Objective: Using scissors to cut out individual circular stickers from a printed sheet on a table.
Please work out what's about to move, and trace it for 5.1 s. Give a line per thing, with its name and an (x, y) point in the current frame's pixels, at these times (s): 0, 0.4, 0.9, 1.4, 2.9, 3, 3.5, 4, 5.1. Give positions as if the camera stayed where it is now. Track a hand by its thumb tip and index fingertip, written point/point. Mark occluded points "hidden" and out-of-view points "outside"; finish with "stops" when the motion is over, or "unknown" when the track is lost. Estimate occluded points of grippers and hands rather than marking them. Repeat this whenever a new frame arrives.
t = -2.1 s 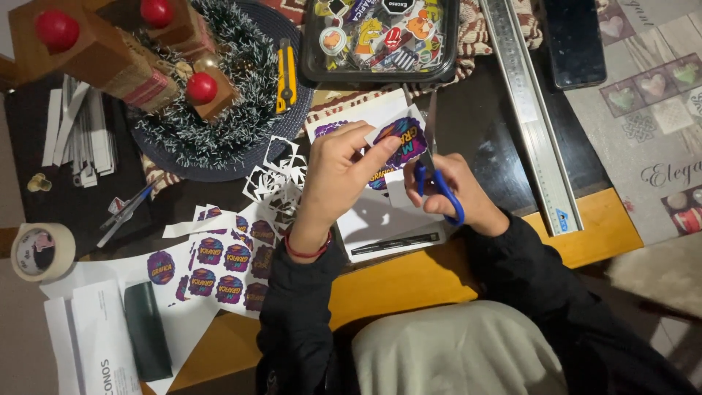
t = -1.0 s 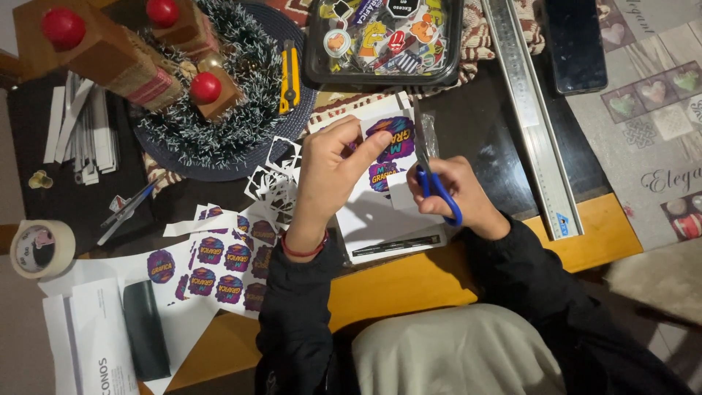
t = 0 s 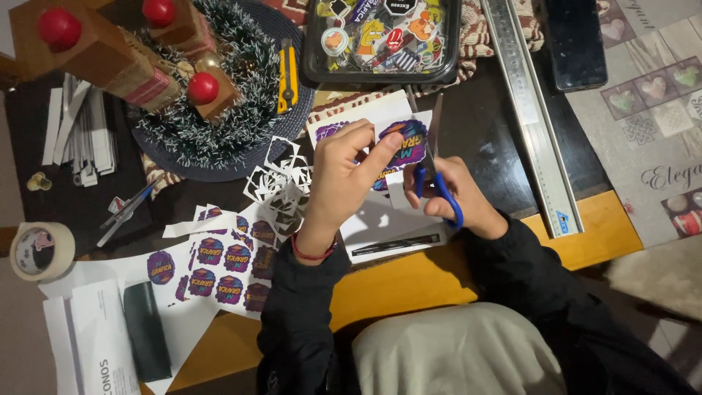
purple GRAFICA sticker: (403, 143) (414, 142) (430, 144) (403, 140) (398, 143) (400, 142) (401, 143) (382, 141) (406, 147)
left hand: (396, 133)/(367, 167) (403, 137)/(384, 166) (419, 144)/(400, 169) (391, 134)/(375, 164) (394, 132)/(371, 164) (396, 131)/(372, 164) (394, 132)/(372, 164) (382, 130)/(368, 158) (400, 137)/(372, 163)
right hand: (420, 216)/(405, 191) (425, 210)/(413, 189) (427, 202)/(418, 182) (413, 207)/(415, 188) (414, 218)/(403, 192) (417, 217)/(404, 190) (415, 215)/(408, 194) (407, 218)/(408, 199) (419, 215)/(409, 193)

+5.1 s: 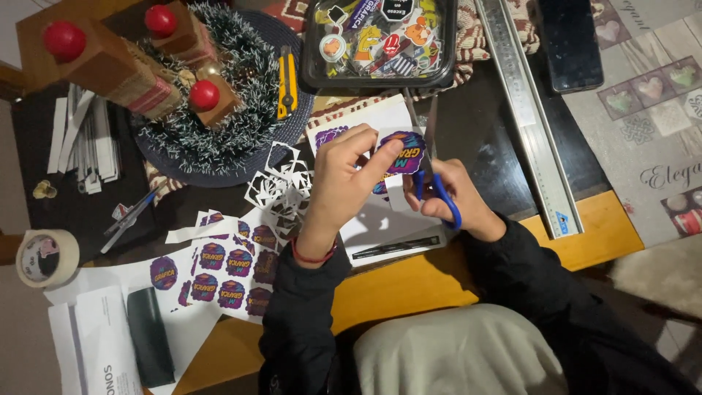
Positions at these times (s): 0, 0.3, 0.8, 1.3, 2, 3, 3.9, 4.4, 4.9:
blue-handled scissors: (428, 169) (423, 171) (414, 174) (411, 174) (414, 174) (408, 177) (420, 174) (411, 176) (414, 174)
purple GRAFICA sticker: (403, 151) (391, 151) (376, 147) (374, 148) (376, 151) (364, 147) (390, 157) (377, 159) (384, 162)
left hand: (396, 141)/(370, 168) (388, 139)/(364, 166) (381, 134)/(376, 151) (381, 137)/(374, 153) (384, 139)/(379, 152) (379, 136)/(372, 140) (398, 143)/(391, 155) (388, 146)/(381, 158) (394, 146)/(389, 159)
right hand: (416, 218)/(407, 196) (410, 218)/(407, 198) (403, 220)/(405, 204) (402, 223)/(403, 205) (405, 224)/(403, 204) (399, 224)/(407, 207) (412, 228)/(405, 205) (403, 227)/(408, 207) (406, 228)/(402, 208)

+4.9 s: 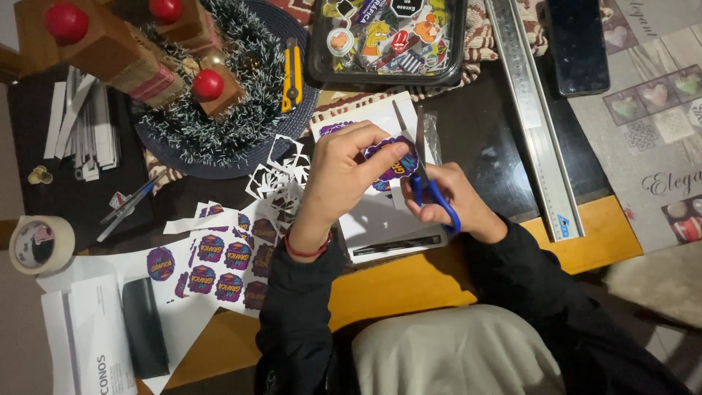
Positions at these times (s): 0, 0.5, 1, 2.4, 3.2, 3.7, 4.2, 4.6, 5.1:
purple GRAFICA sticker: (393, 158) (401, 146) (399, 142) (399, 146) (393, 143) (390, 141) (385, 142) (383, 144) (376, 140)
left hand: (403, 143)/(397, 155) (407, 158)/(393, 164) (395, 139)/(384, 162) (396, 141)/(384, 164) (391, 140)/(372, 162) (387, 138)/(372, 160) (388, 134)/(385, 146) (387, 135)/(384, 145) (385, 133)/(380, 139)
right hand: (413, 225)/(408, 205) (413, 213)/(413, 195) (411, 211)/(407, 192) (414, 213)/(411, 195) (410, 206)/(416, 192) (408, 205)/(416, 193) (404, 217)/(405, 196) (404, 217)/(402, 196) (404, 222)/(407, 203)

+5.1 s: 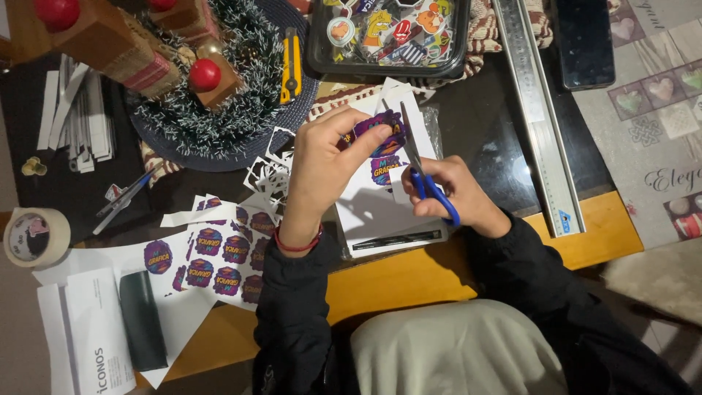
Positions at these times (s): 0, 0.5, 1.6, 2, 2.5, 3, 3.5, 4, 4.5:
blue-handled scissors: (417, 169) (414, 170) (440, 161) (432, 162) (422, 165) (423, 164) (438, 162) (431, 157) (438, 135)
purple GRAFICA sticker: (378, 133) (376, 131) (412, 144) (400, 139) (384, 135) (388, 137) (414, 146) (403, 139) (350, 134)
left hand: (387, 126)/(382, 132) (377, 124)/(368, 136) (418, 140)/(397, 157) (402, 132)/(394, 146) (393, 127)/(388, 136) (397, 129)/(392, 142) (418, 139)/(407, 152) (407, 132)/(399, 143) (345, 121)/(335, 131)
right hand: (405, 216)/(408, 197) (402, 218)/(409, 200) (429, 211)/(415, 189) (420, 214)/(414, 191) (410, 214)/(412, 197) (408, 214)/(411, 195) (426, 214)/(413, 191) (413, 194)/(422, 185) (417, 154)/(420, 152)

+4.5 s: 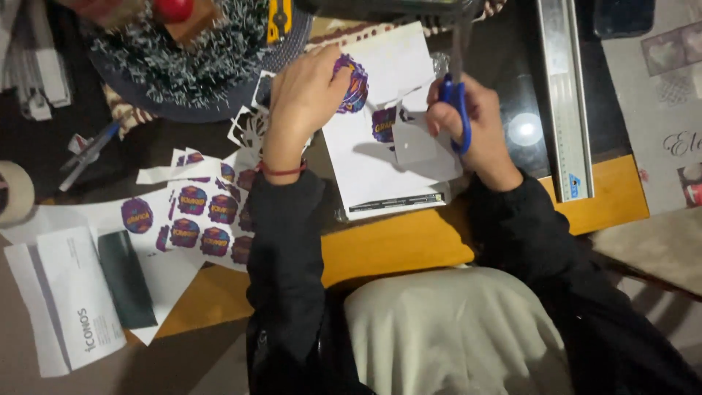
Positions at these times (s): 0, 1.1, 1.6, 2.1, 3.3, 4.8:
blue-handled scissors: (455, 86) (482, 75) (493, 70) (491, 72) (448, 106) (447, 111)
purple GRAFICA sticker: (416, 143) (416, 143) (411, 134) (422, 106) (440, 42) (444, 55)
left hand: (343, 66)/(332, 78) (255, 89)/(239, 81) (412, 153)/(403, 114) (396, 104)/(397, 99) (410, 68)/outside (418, 78)/(406, 33)
right hand: (429, 107)/(431, 106) (448, 89)/(453, 79) (460, 85)/(462, 75) (452, 86)/(457, 78) (418, 156)/(411, 121) (417, 158)/(419, 133)

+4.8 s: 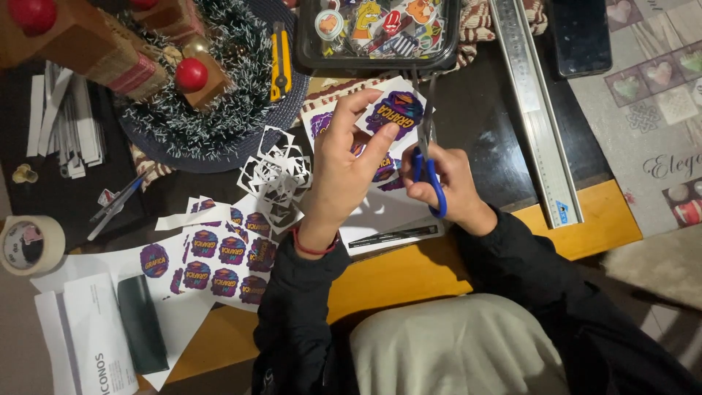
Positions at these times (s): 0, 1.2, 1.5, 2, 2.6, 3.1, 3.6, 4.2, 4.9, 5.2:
blue-handled scissors: (423, 151) (438, 153) (438, 153) (428, 152) (423, 153) (426, 152) (422, 153) (419, 154) (428, 151) (426, 153)
purple GRAFICA sticker: (396, 114) (414, 128) (412, 129) (392, 122) (385, 120) (393, 126) (387, 123) (378, 117) (398, 127) (392, 125)
left hand: (392, 127)/(378, 93) (411, 142)/(400, 112) (411, 139)/(400, 107) (393, 139)/(381, 99) (382, 135)/(373, 94) (387, 140)/(386, 94) (379, 136)/(376, 92) (365, 127)/(360, 83) (383, 141)/(384, 99) (375, 137)/(373, 93)
right hand: (399, 194)/(402, 172) (413, 197)/(408, 170) (411, 195)/(410, 173) stops

